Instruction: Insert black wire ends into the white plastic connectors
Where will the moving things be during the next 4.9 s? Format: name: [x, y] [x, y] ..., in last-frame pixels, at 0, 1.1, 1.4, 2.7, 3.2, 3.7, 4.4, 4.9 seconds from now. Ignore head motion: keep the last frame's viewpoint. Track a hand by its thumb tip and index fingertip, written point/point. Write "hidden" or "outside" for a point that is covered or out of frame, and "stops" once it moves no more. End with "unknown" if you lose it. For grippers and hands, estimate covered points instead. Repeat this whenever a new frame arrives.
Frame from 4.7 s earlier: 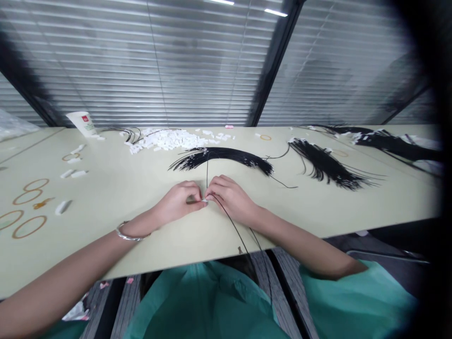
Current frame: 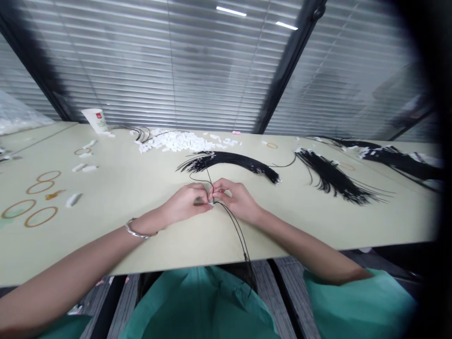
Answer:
thin black wire: [208, 173] [217, 173] [223, 173] [231, 169] hidden hidden hidden hidden
thin black wire: [241, 232] [238, 232] [238, 232] [235, 223] hidden hidden hidden hidden
thin black wire: [200, 180] [203, 178] [207, 180] [230, 180] hidden hidden hidden hidden
right hand: [215, 193]/[212, 194] [215, 199]/[215, 198] [217, 198]/[217, 199] [282, 147]/[313, 126] [240, 202]/[232, 203] [276, 158]/[270, 161] [196, 145]/[179, 144] [219, 157]/[216, 157]

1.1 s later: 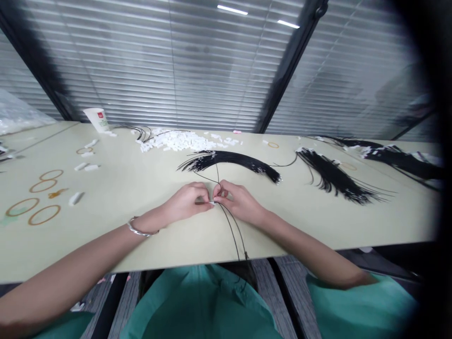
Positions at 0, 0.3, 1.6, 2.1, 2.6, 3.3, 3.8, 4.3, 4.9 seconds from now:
thin black wire: [218, 172] [223, 172] [232, 169] hidden hidden hidden hidden hidden hidden
thin black wire: [204, 177] [208, 179] [231, 180] hidden hidden hidden hidden hidden hidden
thin black wire: hidden hidden hidden hidden hidden hidden [213, 158] [216, 148] [265, 166]
right hand: [216, 198]/[216, 197] [218, 197]/[218, 198] [283, 146]/[314, 125] [240, 201]/[233, 202] [277, 157]/[271, 160] [197, 144]/[180, 143] [220, 156]/[217, 157] [222, 141]/[223, 142] [260, 129]/[255, 110]

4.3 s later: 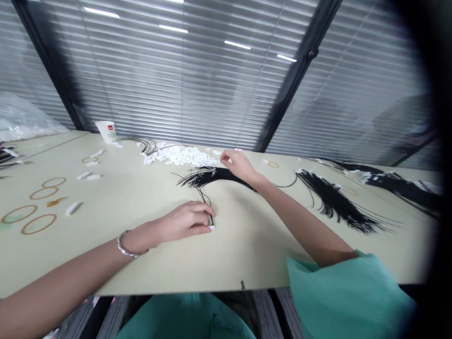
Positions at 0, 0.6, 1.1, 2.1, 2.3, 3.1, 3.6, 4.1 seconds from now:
white plastic connector: [212, 227] [208, 220] [208, 219] [209, 221] stops
thin black wire: [218, 165] [264, 189] [223, 182] [260, 224] [264, 216] [235, 189] [253, 201] [253, 204]
left hand: [210, 230]/[208, 229] [208, 223]/[207, 222] [207, 221]/[205, 219] [209, 224]/[210, 220] [209, 224]/[211, 221] [210, 224]/[207, 223] stops
right hand: [223, 159]/[224, 159] [259, 153]/[255, 135] [218, 203]/[214, 207] [213, 213]/[210, 211] [213, 214]/[212, 214] [256, 175]/[252, 174] [273, 197]/[275, 196] [278, 197]/[279, 197]

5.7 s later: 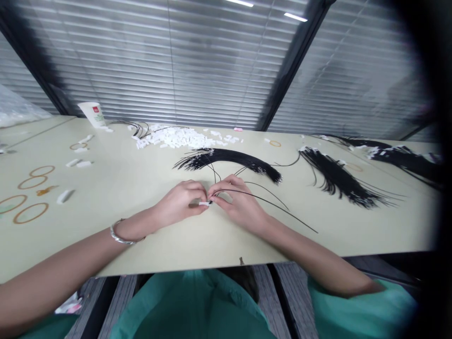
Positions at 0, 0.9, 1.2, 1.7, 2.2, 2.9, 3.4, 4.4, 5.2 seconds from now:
white plastic connector: [205, 203] [205, 203] [205, 203] [204, 203] [188, 165] [188, 174] [204, 197] [223, 182] [205, 202]
thin black wire: [259, 186] [259, 189] [262, 194] [267, 208] [243, 193] hidden hidden hidden hidden
thin black wire: [267, 201] [210, 175] [205, 152] [207, 141] hidden hidden hidden hidden hidden
left hand: [208, 206]/[207, 203] [207, 205]/[207, 203] [207, 206]/[206, 204] [208, 206]/[206, 204] [193, 169]/[192, 169] [187, 174]/[186, 175] [205, 191]/[202, 193] [176, 169]/[177, 167] [205, 205]/[208, 197]
right hand: [212, 197]/[210, 196] [214, 198]/[210, 197] [212, 199]/[212, 197] [213, 199]/[213, 197] [249, 161]/[248, 162] [228, 177]/[225, 173] [207, 202]/[205, 196] [228, 181]/[230, 183] [210, 203]/[213, 202]

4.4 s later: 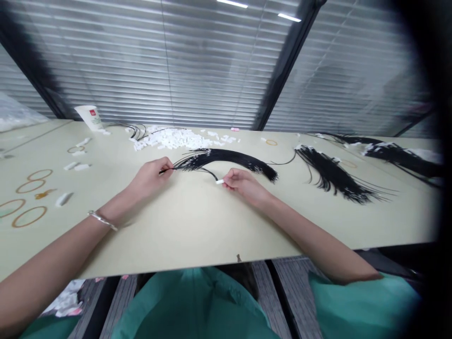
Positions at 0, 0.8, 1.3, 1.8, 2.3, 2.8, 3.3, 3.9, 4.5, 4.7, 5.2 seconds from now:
white plastic connector: [220, 182] [203, 201] [206, 203] stops
thin black wire: hidden hidden hidden hidden hidden [275, 140] [259, 148] [230, 181] [228, 178] [227, 176] [223, 173]
left hand: [173, 170]/[175, 167] [202, 204]/[206, 196] [201, 203]/[204, 203] stops
right hand: [225, 180]/[227, 182] [207, 202]/[210, 201] [250, 170]/[251, 171] [273, 176]/[271, 174] [264, 173]/[264, 174] [292, 138]/[289, 137] [251, 156]/[247, 158] [210, 201]/[211, 202] stops

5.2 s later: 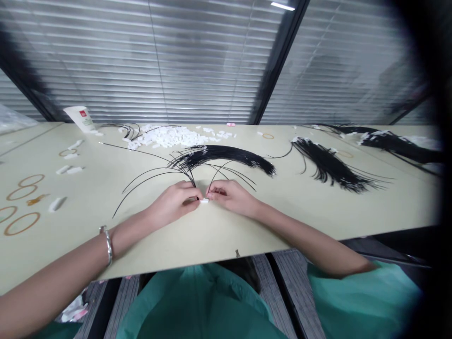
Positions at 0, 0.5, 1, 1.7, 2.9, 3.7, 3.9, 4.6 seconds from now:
thin black wire: [219, 169] [216, 171] [217, 171] [210, 172] [215, 167] [221, 167] stops
thin black wire: hidden hidden hidden [230, 175] [274, 151] [263, 189] [204, 180] [195, 163]
right hand: [209, 195]/[210, 198] [213, 195]/[211, 200] [211, 188]/[212, 191] [249, 190]/[254, 191] [278, 134]/[274, 135] [209, 192]/[213, 196] [209, 192]/[217, 196] [208, 193]/[218, 196]

